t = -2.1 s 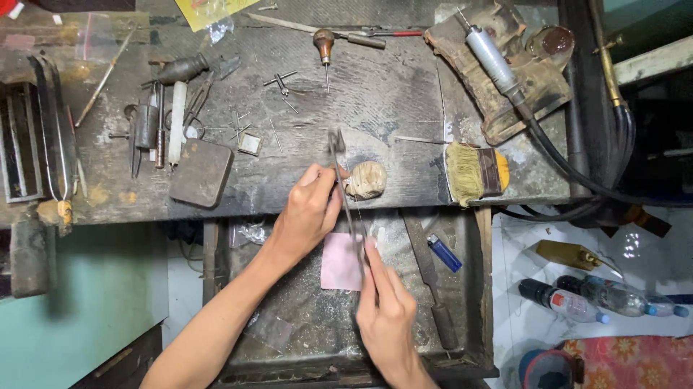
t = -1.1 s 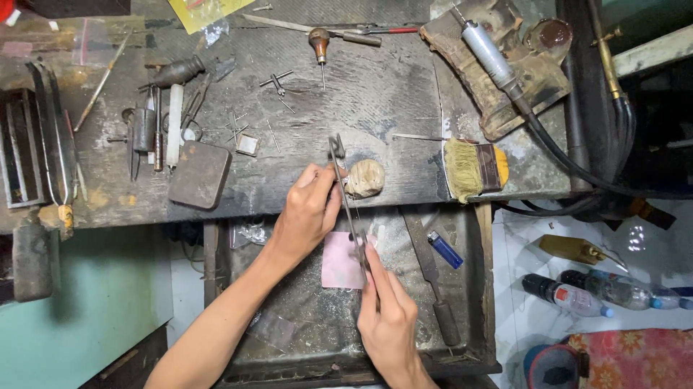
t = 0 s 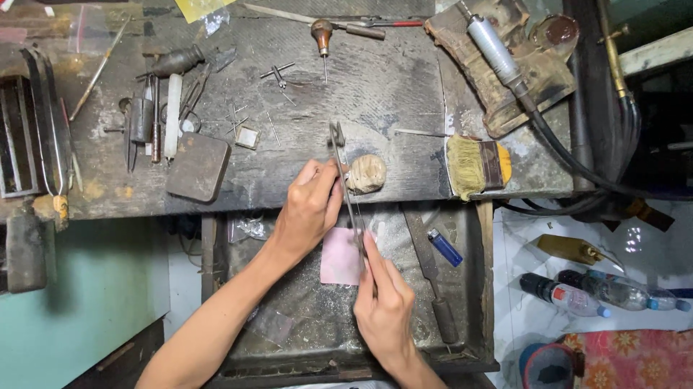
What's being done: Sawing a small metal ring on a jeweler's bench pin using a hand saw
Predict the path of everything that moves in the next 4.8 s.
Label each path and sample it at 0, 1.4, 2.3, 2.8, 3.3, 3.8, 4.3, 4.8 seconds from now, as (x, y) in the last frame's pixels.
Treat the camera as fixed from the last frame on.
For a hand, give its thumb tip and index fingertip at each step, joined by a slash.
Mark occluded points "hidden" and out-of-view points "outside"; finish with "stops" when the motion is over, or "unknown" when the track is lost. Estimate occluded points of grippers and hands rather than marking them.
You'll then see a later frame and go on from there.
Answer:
jeweler's hand saw: (350, 211) (426, 218) (441, 244) (434, 237) hidden hidden hidden hidden
small silver ring: (344, 176) (339, 177) (353, 197) (359, 202) (356, 207) (354, 199) stops
left hand: (340, 179)/(341, 167) (335, 184)/(338, 172) (350, 204)/(350, 184) (355, 209)/(354, 202) (361, 214)/(358, 195) (357, 205)/(352, 190) (359, 205)/(353, 189) (362, 211)/(355, 188)
right hand: (368, 267)/(369, 237) (438, 257)/(456, 238) (457, 279)/(468, 261) (448, 269)/(458, 254) (366, 210)/(366, 202) (364, 200)/(358, 192) (366, 199)/(358, 190) (365, 204)/(360, 197)

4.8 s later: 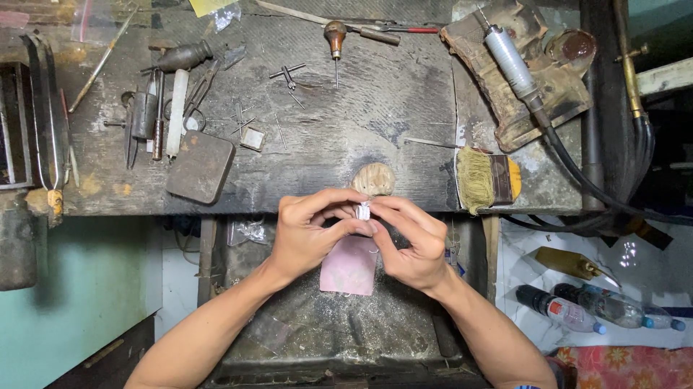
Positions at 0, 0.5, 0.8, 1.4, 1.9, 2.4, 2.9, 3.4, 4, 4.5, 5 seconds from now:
left hand: (370, 224)/(363, 200) (367, 220)/(360, 190) (366, 219)/(360, 193) (362, 210)/(371, 191) (363, 212)/(374, 196) (362, 212)/(375, 198) (362, 213)/(374, 199) (362, 207)/(368, 190) (352, 198)/(367, 187) (364, 212)/(364, 188) (365, 217)/(363, 192)
right hand: (373, 217)/(369, 209) (374, 215)/(369, 206) (374, 214)/(369, 206) (378, 213)/(375, 206) (376, 214)/(377, 208) (372, 216)/(382, 209) (373, 216)/(378, 211) (375, 207)/(375, 199) (381, 203)/(380, 197) (372, 208)/(372, 199) (374, 211)/(374, 197)

